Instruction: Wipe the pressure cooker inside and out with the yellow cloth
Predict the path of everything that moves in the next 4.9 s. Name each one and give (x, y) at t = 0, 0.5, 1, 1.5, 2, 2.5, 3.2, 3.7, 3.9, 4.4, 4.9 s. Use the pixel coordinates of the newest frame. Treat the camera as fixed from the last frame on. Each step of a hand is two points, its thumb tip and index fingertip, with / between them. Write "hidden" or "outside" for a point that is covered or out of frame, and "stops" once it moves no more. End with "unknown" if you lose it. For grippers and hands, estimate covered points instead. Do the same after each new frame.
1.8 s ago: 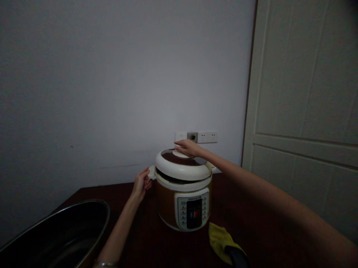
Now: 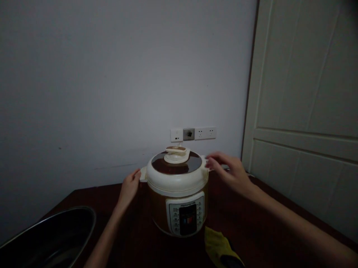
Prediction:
yellow and gray cloth: (221, 249) (215, 242) (218, 232) (215, 145) (195, 158) (194, 154) (200, 152) (199, 149) (200, 149) (219, 158) (205, 149)
left hand: (142, 172)/(142, 170) (149, 164)/(154, 158) (155, 164)/(157, 158) stops
right hand: (210, 160)/(204, 162) (221, 257)/(217, 238) (226, 262)/(215, 234) (213, 141)/(212, 135) (193, 158)/(189, 155) (193, 157)/(189, 158) (198, 152)/(196, 156) (197, 151)/(199, 157) (198, 151)/(199, 158) (217, 154)/(216, 160) (204, 148)/(203, 155)

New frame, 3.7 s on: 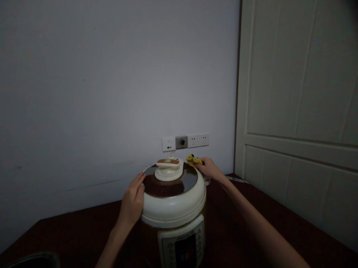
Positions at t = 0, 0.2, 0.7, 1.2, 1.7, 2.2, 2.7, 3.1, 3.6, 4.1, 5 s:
yellow and gray cloth: (194, 160) (195, 161) (216, 170) (201, 160) (213, 172) (213, 172) (216, 202) (213, 188) (218, 196) (214, 199) (194, 162)
right hand: (192, 163)/(194, 170) (193, 163)/(195, 170) (214, 167)/(213, 172) (199, 159)/(198, 166) (211, 172)/(210, 177) (211, 178)/(207, 177) (225, 206)/(211, 193) (219, 192)/(207, 178) (222, 194)/(209, 178) (217, 196)/(206, 181) (194, 160)/(191, 163)

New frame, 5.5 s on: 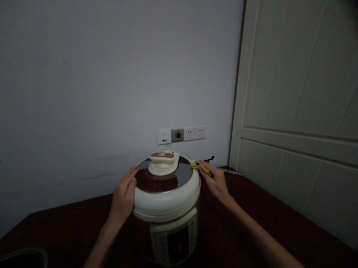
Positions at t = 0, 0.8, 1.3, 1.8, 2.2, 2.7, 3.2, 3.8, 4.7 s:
yellow and gray cloth: (201, 167) (185, 159) (159, 192) (144, 192) (197, 174) (184, 181) (188, 177) (168, 188) (157, 150)
left hand: (136, 178)/(140, 170) (134, 177)/(133, 165) unknown
right hand: (200, 169)/(196, 164) (183, 161)/(177, 157) (143, 229)/(137, 207) (139, 218)/(131, 216) (201, 183)/(191, 177) (185, 194)/(177, 172) (202, 183)/(191, 174) (208, 165)/(202, 162) (201, 175)/(197, 162)

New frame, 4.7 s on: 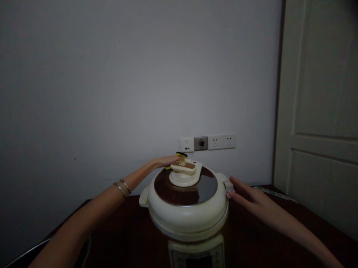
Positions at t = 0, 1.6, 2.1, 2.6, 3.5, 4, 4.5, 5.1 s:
yellow and gray cloth: (179, 158) (171, 162) (164, 168) (158, 178) (171, 196) (168, 167) (184, 155) (163, 175)
left hand: (184, 160)/(185, 165) (181, 165)/(182, 166) (171, 167)/(173, 168) (162, 177)/(164, 172) (170, 222)/(178, 188) (172, 170)/(176, 169) (187, 159)/(187, 161) (164, 179)/(169, 171)

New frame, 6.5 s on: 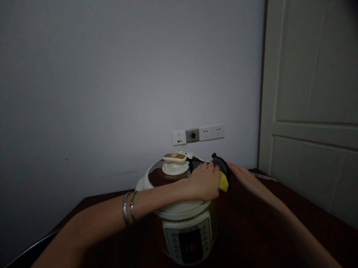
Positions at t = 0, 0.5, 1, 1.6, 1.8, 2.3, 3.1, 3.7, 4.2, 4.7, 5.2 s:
yellow and gray cloth: (219, 176) (171, 192) (157, 161) (171, 150) (165, 152) (182, 156) (220, 166) (211, 186) (202, 210) (201, 194) (189, 152)
left hand: (216, 189)/(217, 169) (165, 214)/(175, 182) (161, 165)/(165, 161) (176, 156)/(178, 155) (172, 157)/(175, 155) unknown
right hand: (225, 161)/(217, 166) (226, 163)/(216, 163) (225, 163)/(216, 165) (224, 163)/(215, 164) (224, 164)/(216, 164) (223, 165)/(216, 166) (227, 161)/(220, 167) (220, 173)/(213, 166) (205, 214)/(197, 185) (208, 200)/(200, 186) (191, 149)/(187, 147)

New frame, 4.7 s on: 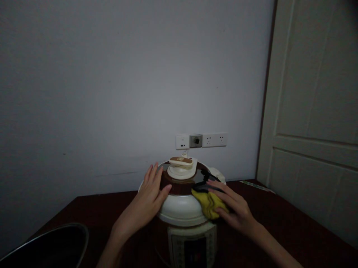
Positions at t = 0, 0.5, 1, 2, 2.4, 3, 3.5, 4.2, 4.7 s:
yellow and gray cloth: (208, 200) (194, 157) (198, 165) (193, 156) (194, 160) (197, 165) (195, 163) (196, 177) (168, 177)
left hand: (167, 188)/(163, 168) (165, 184)/(163, 170) (149, 173)/(150, 171) (150, 171)/(153, 181) stops
right hand: (215, 208)/(208, 192) (195, 154)/(192, 151) (193, 165)/(186, 163) (192, 158)/(191, 163) (190, 166)/(188, 172) (197, 168)/(192, 170) (196, 167)/(190, 167) (198, 182)/(189, 181) (163, 187)/(163, 183)

